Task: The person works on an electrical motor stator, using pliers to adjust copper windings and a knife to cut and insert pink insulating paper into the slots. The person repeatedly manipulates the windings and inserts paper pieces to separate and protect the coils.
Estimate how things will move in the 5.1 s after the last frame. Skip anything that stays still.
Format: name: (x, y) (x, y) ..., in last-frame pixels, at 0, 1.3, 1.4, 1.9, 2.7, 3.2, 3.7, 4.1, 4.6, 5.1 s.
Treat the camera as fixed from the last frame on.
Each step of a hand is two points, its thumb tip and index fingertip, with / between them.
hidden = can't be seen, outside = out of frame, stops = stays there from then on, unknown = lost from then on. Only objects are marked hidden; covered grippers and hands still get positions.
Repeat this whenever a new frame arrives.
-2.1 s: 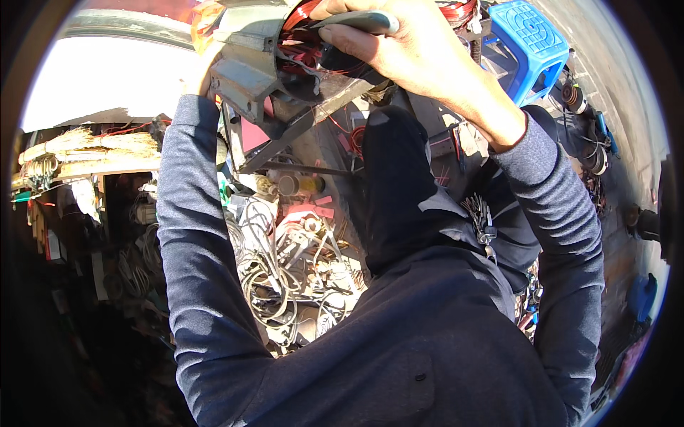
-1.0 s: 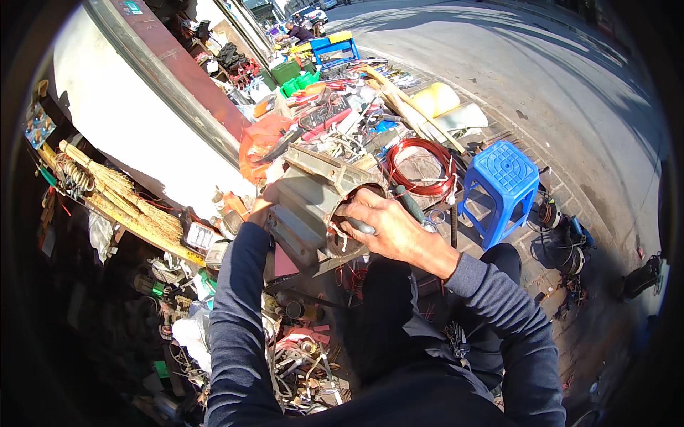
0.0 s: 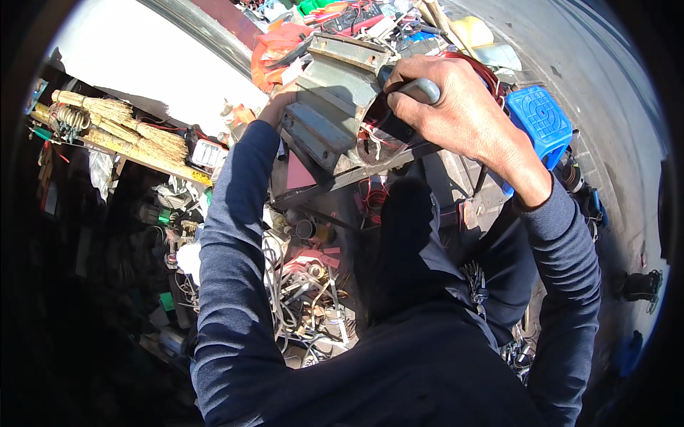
grey-handled knife: (411, 88) (446, 152) (445, 151) (451, 150) (442, 144) (423, 135) (418, 126) (416, 121) (419, 127) (439, 121)
grey motor stator with copper windings: (342, 104) (341, 112) (340, 112) (341, 111) (341, 111) (339, 113) (331, 116) (337, 111) hidden hidden
left hand: (293, 94)/(303, 98) (285, 95)/(295, 98) (285, 95)/(295, 98) (289, 95)/(296, 97) (284, 96)/(292, 95) (281, 93)/(287, 92) stops
right hand: (402, 101)/(401, 92) (448, 161)/(445, 146) (446, 161)/(444, 145) (456, 159)/(452, 145) (444, 150)/(440, 137) (423, 131)/(419, 126) (418, 121)/(413, 118) (418, 115)/(414, 110) (417, 125)/(414, 119) (430, 126)/(426, 107)

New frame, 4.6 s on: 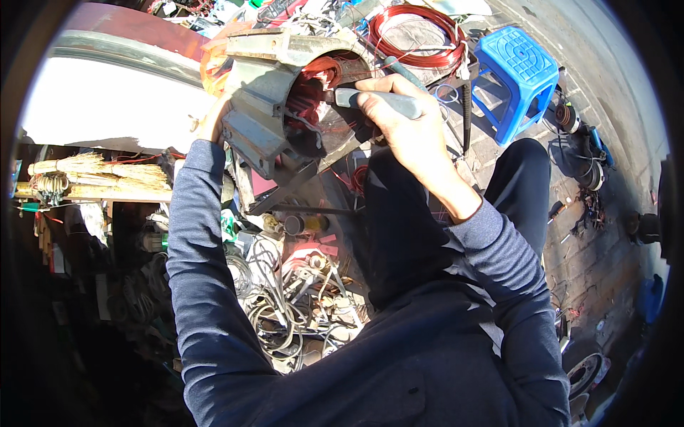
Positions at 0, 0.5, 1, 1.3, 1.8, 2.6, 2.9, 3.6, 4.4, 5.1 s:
grey-handled knife: (366, 99) (375, 90) (350, 74) (351, 72) (352, 74) (331, 48) (342, 44) (349, 92) (331, 79) (361, 93)
right hand: (361, 98)/(358, 92) (361, 100)/(356, 77) (336, 88)/(324, 69) (333, 81)/(326, 65) (342, 84)/(337, 69) (338, 98)/(321, 79) (346, 91)/(325, 80) (333, 102)/(327, 87) (327, 90)/(320, 80) (351, 100)/(339, 87)

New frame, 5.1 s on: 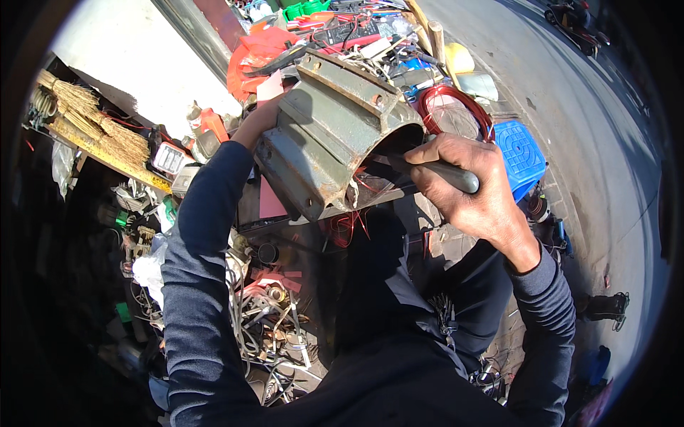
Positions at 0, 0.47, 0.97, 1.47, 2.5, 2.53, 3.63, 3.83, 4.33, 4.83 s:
grey-handled knife: (430, 171) (430, 159) (437, 169) (433, 168) (456, 158) (457, 158) (440, 171) (439, 174) (422, 162) (409, 154)
grey motor stator with copper windings: hidden hidden hidden hidden hidden hidden hidden (331, 132) (317, 129) (298, 125)
right hand: (418, 173)/(412, 158) (429, 165)/(424, 152) (437, 176)/(433, 160) (431, 173)/(427, 162) (471, 158)/(468, 155) (472, 159)/(468, 154) (459, 169)/(452, 160) (453, 171)/(449, 164) (428, 157)/(423, 153) (414, 151)/(409, 147)

